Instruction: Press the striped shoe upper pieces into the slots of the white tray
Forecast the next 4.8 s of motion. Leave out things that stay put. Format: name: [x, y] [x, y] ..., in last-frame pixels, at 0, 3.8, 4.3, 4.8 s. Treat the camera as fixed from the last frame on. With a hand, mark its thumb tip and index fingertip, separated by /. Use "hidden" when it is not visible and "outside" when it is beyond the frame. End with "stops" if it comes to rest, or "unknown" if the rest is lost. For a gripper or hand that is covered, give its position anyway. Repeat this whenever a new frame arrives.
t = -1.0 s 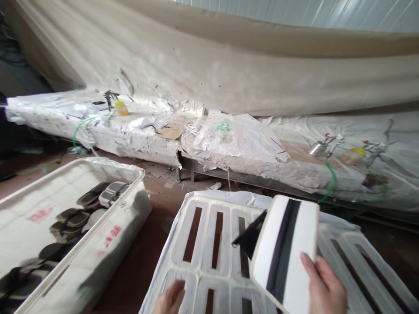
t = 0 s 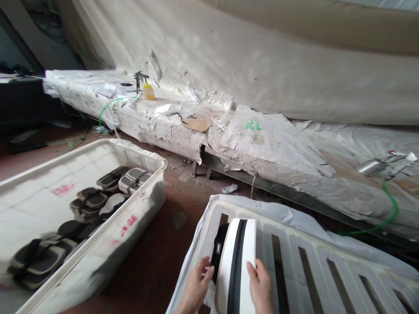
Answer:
white piece with black stripe: [237, 266] [223, 246] stops
white piece with black stripe: hidden hidden [276, 270] [262, 262]
left hand: [212, 267]/[210, 259] [236, 234]/[236, 220] stops

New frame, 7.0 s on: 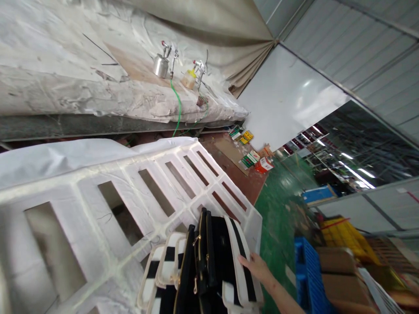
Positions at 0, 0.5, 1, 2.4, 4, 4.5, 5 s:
white piece with black stripe: [241, 260] hidden hidden [52, 250] [64, 245] stops
white piece with black stripe: hidden hidden hidden [199, 249] hidden [148, 184] [123, 208]

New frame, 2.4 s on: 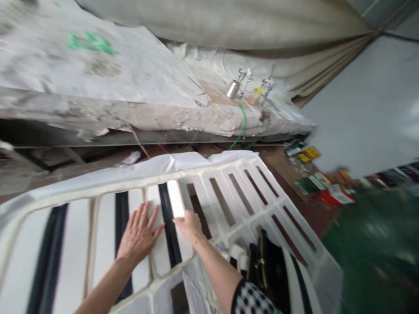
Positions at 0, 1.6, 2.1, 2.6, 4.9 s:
white piece with black stripe: [291, 283] hidden [243, 198] [215, 211] [212, 211]
left hand: [164, 225]/[159, 206] [186, 223]/[181, 208] [184, 221]/[183, 205] [188, 216]/[183, 205] [219, 224]/[221, 215]

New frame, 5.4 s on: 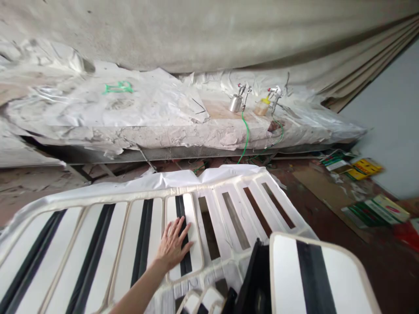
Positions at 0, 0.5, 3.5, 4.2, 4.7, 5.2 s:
white piece with black stripe: [259, 298] [223, 227] [215, 224] stops
white piece with black stripe: hidden hidden [281, 237] [248, 218] [244, 216] [245, 216]
left hand: [190, 243]/[190, 224] [191, 243]/[190, 224] [225, 225]/[222, 211] [227, 218]/[222, 205] [232, 217]/[225, 203] [234, 217]/[227, 204]

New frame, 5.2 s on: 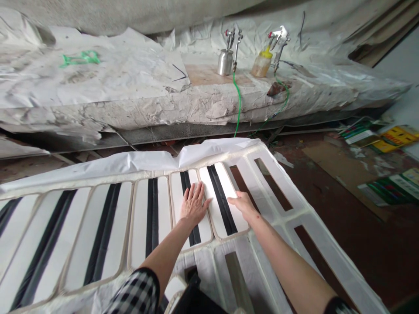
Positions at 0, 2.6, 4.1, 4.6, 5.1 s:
white piece with black stripe: hidden [319, 208] [258, 187] stops
left hand: [210, 200]/[203, 185] [235, 200]/[226, 183] [239, 191]/[228, 176] [241, 191]/[231, 176] [243, 192]/[237, 176]
right hand: [227, 200]/[227, 198] [352, 219]/[345, 210] [262, 179]/[264, 182] [259, 182]/[257, 182] [260, 184]/[257, 183]

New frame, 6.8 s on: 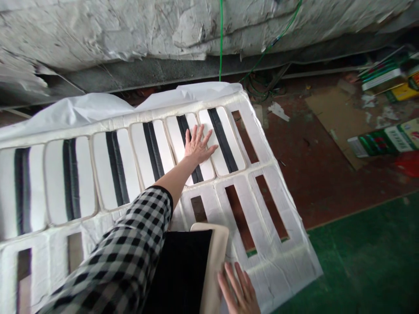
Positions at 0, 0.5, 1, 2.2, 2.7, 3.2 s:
white piece with black stripe: [206, 266] [217, 233] [305, 136] hidden [254, 132] [253, 132]
left hand: [217, 146]/[211, 130] [217, 145]/[212, 129] [225, 137]/[221, 121] [227, 134]/[223, 118] [229, 132]/[223, 119] [237, 130]/[235, 117]
right hand: [233, 297]/[219, 278] [226, 257]/[214, 254] [332, 163]/[320, 167] unknown

